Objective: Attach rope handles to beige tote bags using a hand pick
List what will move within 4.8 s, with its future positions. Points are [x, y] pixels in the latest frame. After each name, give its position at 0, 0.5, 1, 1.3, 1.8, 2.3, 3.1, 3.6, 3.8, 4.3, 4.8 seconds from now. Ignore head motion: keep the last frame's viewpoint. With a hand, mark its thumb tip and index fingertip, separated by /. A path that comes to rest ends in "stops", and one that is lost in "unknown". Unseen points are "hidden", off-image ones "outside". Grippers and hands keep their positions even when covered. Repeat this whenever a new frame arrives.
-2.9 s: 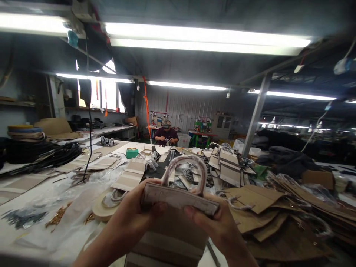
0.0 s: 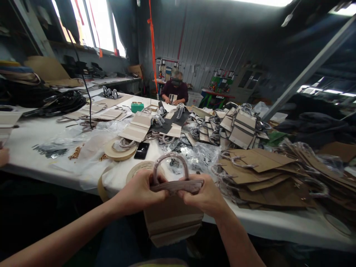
beige tote bag with rope handles: [174, 209] [170, 209] [151, 207] [144, 213] [143, 225] [143, 199] [144, 196] [144, 196] [147, 193] stops
left hand: [169, 193]/[169, 193] [164, 196]/[165, 191] [148, 198]/[149, 189] [142, 199]/[142, 196] [140, 206]/[138, 204] [135, 178]/[134, 172] [136, 173]/[135, 170] [137, 173]/[135, 170] [139, 175]/[138, 170] [136, 180]/[135, 170] [138, 175]/[134, 164]
right hand: [179, 194]/[178, 193] [174, 196]/[175, 189] [159, 198]/[160, 185] [160, 204]/[158, 195] [159, 207]/[156, 208] [155, 174]/[155, 174] [154, 172]/[157, 175] [155, 173]/[156, 170] [155, 173]/[157, 169] [157, 173]/[158, 170] [157, 167]/[156, 162]

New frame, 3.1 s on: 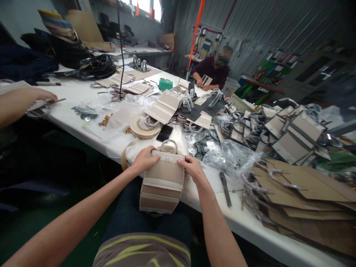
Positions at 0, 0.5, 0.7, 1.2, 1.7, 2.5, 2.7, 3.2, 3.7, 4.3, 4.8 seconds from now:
beige tote bag with rope handles: [163, 179] [162, 179] [165, 177] [165, 179] [167, 178] [168, 173] [168, 173] [167, 174] [166, 177] [168, 178] [163, 181]
small metal backing plate: hidden hidden hidden hidden hidden hidden hidden hidden [211, 145] [199, 144] [171, 161]
right hand: [178, 160]/[179, 164] [178, 161]/[178, 157] [178, 161]/[178, 157] [180, 161]/[180, 158] [180, 155]/[179, 150] [181, 156]/[181, 148] [182, 156]/[181, 148] [207, 148]/[202, 146] [212, 147]/[209, 147] [200, 145]/[196, 148] [174, 164]/[170, 165]

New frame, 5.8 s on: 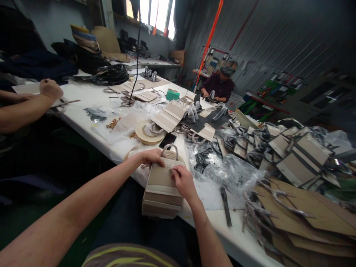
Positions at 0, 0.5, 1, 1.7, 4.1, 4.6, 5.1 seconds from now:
beige tote bag with rope handles: [164, 185] [164, 186] [163, 186] [162, 187] hidden [175, 168] [168, 180]
dark metal hand pick: [226, 206] [226, 206] [226, 206] [226, 206] [228, 198] [223, 188] [209, 181]
small metal backing plate: [171, 170] [170, 162] [168, 162] [168, 165] hidden [172, 166] [172, 167]
right hand: [173, 169]/[171, 173] [172, 162]/[168, 162] [171, 163]/[167, 164] [175, 170]/[166, 164] [237, 206]/[239, 196] [222, 186]/[222, 188] unknown

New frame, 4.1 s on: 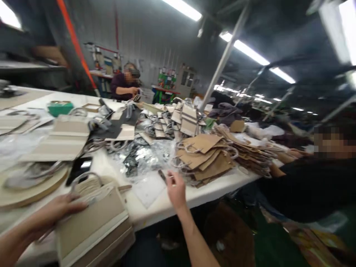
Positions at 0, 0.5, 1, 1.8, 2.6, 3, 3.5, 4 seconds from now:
beige tote bag with rope handles: hidden [93, 202] [89, 225] [83, 239] [86, 236] [82, 241] [80, 244] [86, 241]
dark metal hand pick: [165, 179] [158, 173] [137, 180] [68, 204] [72, 201] [72, 205] [63, 209] [66, 208]
small metal backing plate: hidden [88, 205] [88, 206] [85, 208] [87, 210] [84, 212] [84, 213] [87, 211]
right hand: [165, 183]/[164, 174] [155, 175]/[157, 176] unknown

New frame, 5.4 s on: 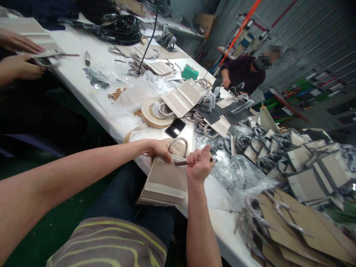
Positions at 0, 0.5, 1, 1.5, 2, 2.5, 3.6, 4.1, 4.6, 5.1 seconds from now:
dark metal hand pick: [192, 162] [187, 157] [188, 168] [181, 155] [183, 166] [177, 161] [183, 160] [201, 176] [214, 187] [234, 214]
left hand: [171, 163]/[178, 154] [170, 163]/[173, 158] [170, 163]/[172, 159] [169, 165]/[174, 157] [168, 163]/[172, 157] [169, 163]/[172, 156] [168, 162]/[175, 156] [170, 160]/[173, 158] [178, 162]/[178, 156] [181, 160]/[171, 156]
right hand: [209, 142]/[199, 160] [198, 137]/[193, 156] [204, 152]/[193, 169] [194, 127]/[193, 145] [197, 152]/[189, 169] [189, 147]/[182, 163] [198, 147]/[187, 163] [212, 154]/[206, 173] [204, 179]/[209, 188] [202, 178]/[200, 171]

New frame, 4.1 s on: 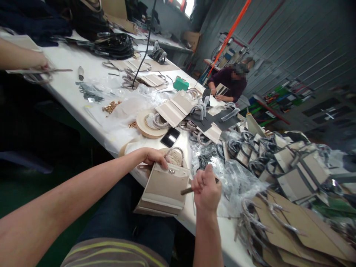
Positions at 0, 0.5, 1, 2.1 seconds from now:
beige tote bag with rope handles: [164, 188] [167, 188] [169, 192] [171, 209]
dark metal hand pick: [198, 187] [212, 195] [233, 222] [233, 222]
small metal backing plate: [172, 171] [173, 173] [175, 174] [179, 186]
left hand: [167, 171]/[171, 169] [175, 173]/[175, 166] [178, 171]/[168, 167] [167, 181]/[161, 184]
right hand: [207, 164]/[203, 183] [202, 187]/[207, 196] [200, 187]/[197, 181] [195, 189]/[185, 186]

